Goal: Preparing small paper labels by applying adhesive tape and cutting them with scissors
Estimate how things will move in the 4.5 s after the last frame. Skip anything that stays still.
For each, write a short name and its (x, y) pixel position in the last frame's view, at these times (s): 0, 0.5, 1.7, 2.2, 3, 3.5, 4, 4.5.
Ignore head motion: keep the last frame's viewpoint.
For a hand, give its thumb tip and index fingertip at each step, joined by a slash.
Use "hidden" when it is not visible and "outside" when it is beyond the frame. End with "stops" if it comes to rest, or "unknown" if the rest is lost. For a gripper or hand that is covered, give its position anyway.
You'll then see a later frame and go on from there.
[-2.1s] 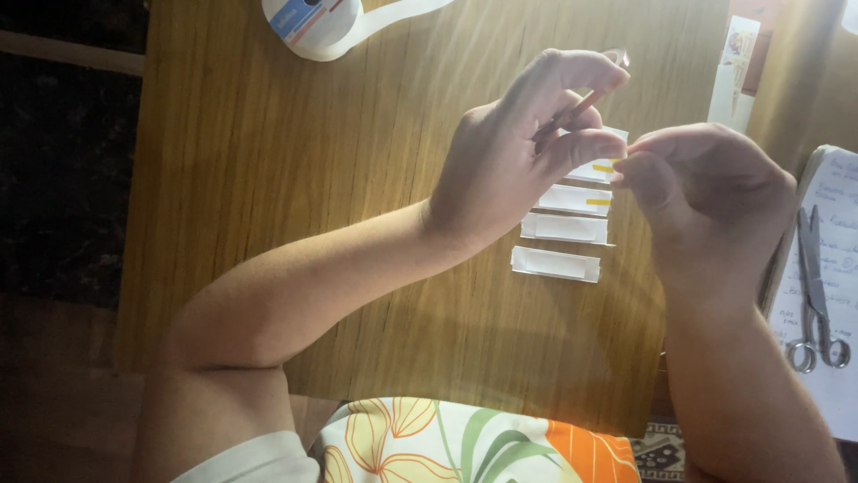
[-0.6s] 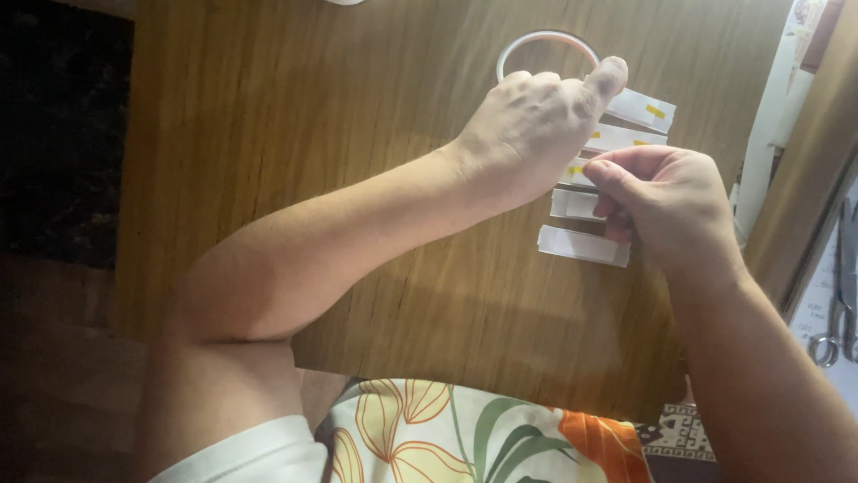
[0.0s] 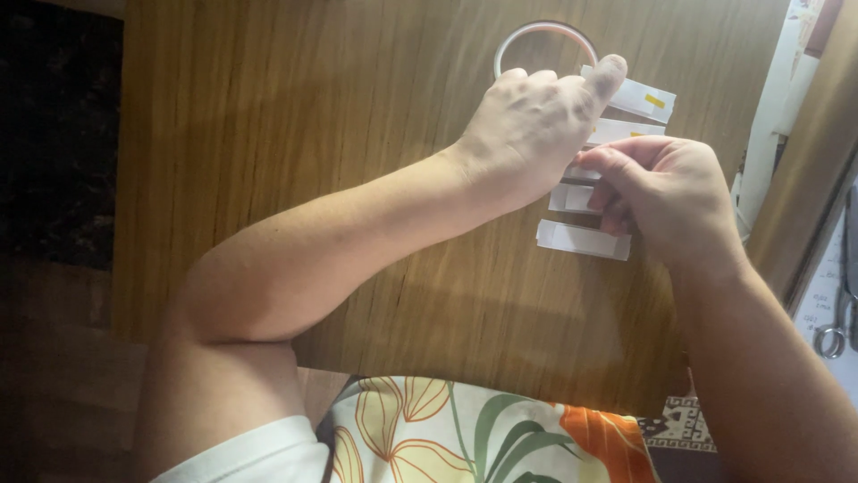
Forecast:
thin amber tape roll: (546, 71) (555, 62) (539, 24) (663, 112) (663, 208) (674, 190) (677, 160) (636, 117)
left hand: (591, 141)/(610, 66) (565, 139)/(617, 64) (560, 76)/(609, 29) (661, 109)/(719, 96) (690, 211)/(732, 192) (683, 204)/(726, 178) (679, 179)/(723, 146) (688, 149)/(675, 157)
right hand: (590, 153)/(577, 165) (631, 185)/(608, 146) (648, 201)/(600, 155) (838, 227)/(839, 201) (741, 180)/(725, 144) (737, 153)/(753, 178) (744, 155)/(753, 176) (765, 148)/(758, 164)

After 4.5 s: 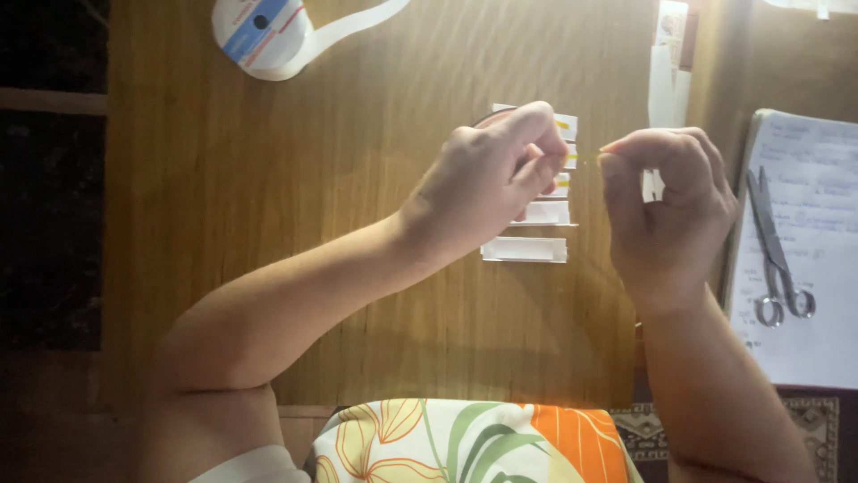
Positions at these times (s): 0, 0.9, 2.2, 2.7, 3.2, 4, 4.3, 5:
thin amber tape roll: (512, 141) (533, 152) (525, 119) (520, 128) (514, 116) stops
metal scissors: (774, 252) (772, 257) (787, 231) (654, 172) (633, 160) (619, 159) (616, 161) (780, 242)
left hand: (558, 160)/(547, 168) (566, 141)/(560, 151) (542, 113)/(554, 105) (525, 102)/(548, 108) (553, 110)/(546, 113) (549, 111)/(544, 122) (552, 113)/(546, 124) (569, 137)/(550, 108)
right hand: (623, 151)/(618, 164) (773, 314)/(804, 302) (767, 256)/(830, 230) (659, 212)/(717, 195) (638, 208)/(693, 194) (631, 196)/(702, 192) (634, 192)/(704, 203) (766, 285)/(793, 298)

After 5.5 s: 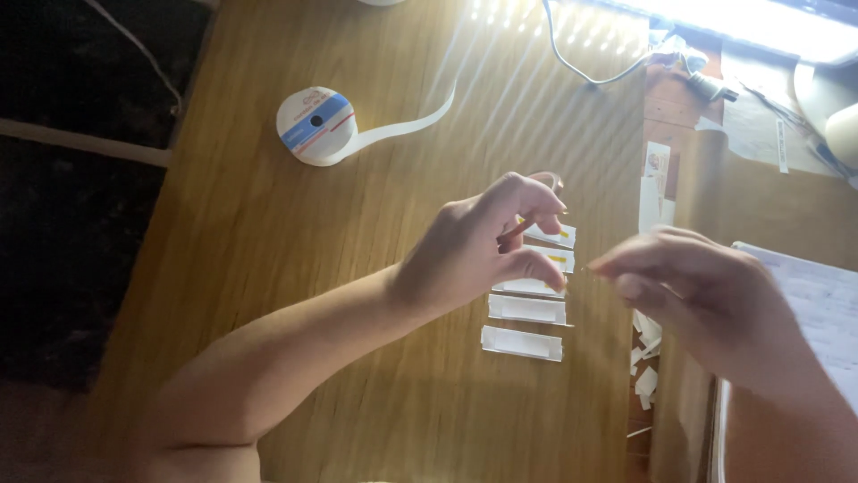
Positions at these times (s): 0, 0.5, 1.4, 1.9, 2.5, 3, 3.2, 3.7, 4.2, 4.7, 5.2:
thin amber tape roll: (530, 215) (531, 218) (508, 235) (504, 233) (493, 228) (494, 225) (492, 226) (491, 227) (484, 225) (480, 221) (478, 222)
small yellow tape piece: (564, 287) (565, 280) (553, 309) stops
left hand: (568, 279)/(547, 219) (565, 281)/(547, 220) (530, 311)/(557, 252) (519, 282)/(549, 251) (490, 294)/(534, 251) (487, 295)/(534, 252) (486, 298)/(535, 249) (487, 297)/(533, 249) (487, 304)/(525, 243) stops
right hand: (618, 284)/(603, 279) (571, 280)/(572, 277) (560, 307)/(571, 321) (553, 307)/(566, 322) (552, 310)/(569, 326) (551, 309)/(588, 331) (579, 307)/(608, 325) (571, 332)/(547, 315) stops

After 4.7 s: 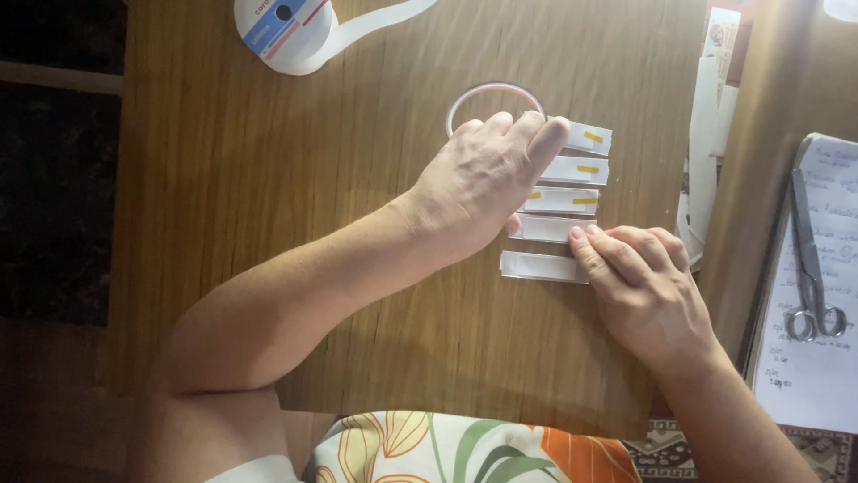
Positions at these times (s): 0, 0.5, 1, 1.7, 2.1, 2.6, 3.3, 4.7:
thin amber tape roll: (496, 127) (494, 129) (522, 146) (576, 177) (585, 170) (547, 166) (525, 136) (529, 131)
metal scissors: (808, 263) (808, 263) (808, 263) (808, 263) (808, 263) (808, 263) (787, 277) (623, 165)
left hand: (507, 214)/(550, 148) (502, 220)/(546, 150) (539, 178)/(560, 145) (577, 185)/(612, 162) (563, 187)/(621, 135) (583, 171)/(575, 173) (549, 136)/(563, 140) (579, 132)/(578, 128)
right hand: (608, 251)/(574, 234) (604, 249)/(574, 234) (613, 246)/(586, 232) (611, 148)/(621, 148) (630, 146)/(628, 164) (630, 160)/(627, 155) (785, 320)/(813, 317) (615, 254)/(670, 224)

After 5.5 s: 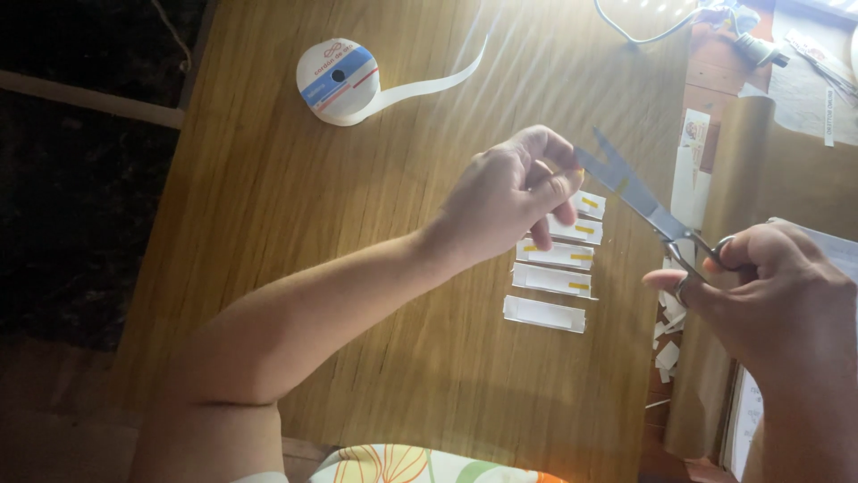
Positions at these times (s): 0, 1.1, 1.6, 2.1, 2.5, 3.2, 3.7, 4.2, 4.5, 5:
thin amber tape roll: (543, 181) (559, 177) (573, 210) (542, 231) (541, 240) (477, 273) (448, 289) stops
metal scissors: (662, 223) hidden (779, 342) stops
small yellow tape piece: (583, 174) (607, 205) (625, 251) (597, 247) (592, 251) (585, 257) (532, 276) stops
left hand: (575, 181)/(578, 181) (604, 213)/(580, 163) (597, 241)/(593, 255) (589, 295)/(586, 288) (595, 295)/(580, 298) (562, 203)/(573, 197) (491, 287)/(484, 288) (483, 292)/(484, 294) (506, 292)/(503, 288) (500, 291)/(495, 291)

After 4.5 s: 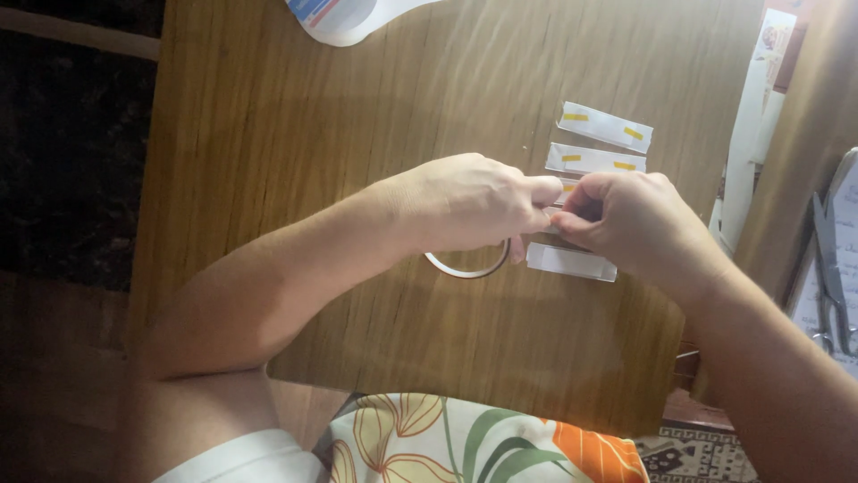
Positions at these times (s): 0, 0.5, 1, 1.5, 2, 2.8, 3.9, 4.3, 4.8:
thin amber tape roll: (465, 237) (467, 235) (554, 207) (624, 206) (664, 199) (646, 171) (621, 161) stops
left hand: (529, 239)/(526, 234) (523, 238)/(517, 237) (541, 197)/(590, 161) (620, 228)/(687, 171) (649, 224)/(679, 181) (643, 232)/(666, 191) (639, 227)/(646, 189) (643, 220)/(639, 194) (638, 219)/(641, 195)
right hand: (557, 218)/(572, 236) (559, 216)/(590, 227) (630, 216)/(646, 201) (628, 210)/(631, 201) (682, 187)/(688, 146) (670, 223)/(745, 153) (656, 197)/(699, 175) (652, 201)/(703, 198) (682, 180)/(695, 185)

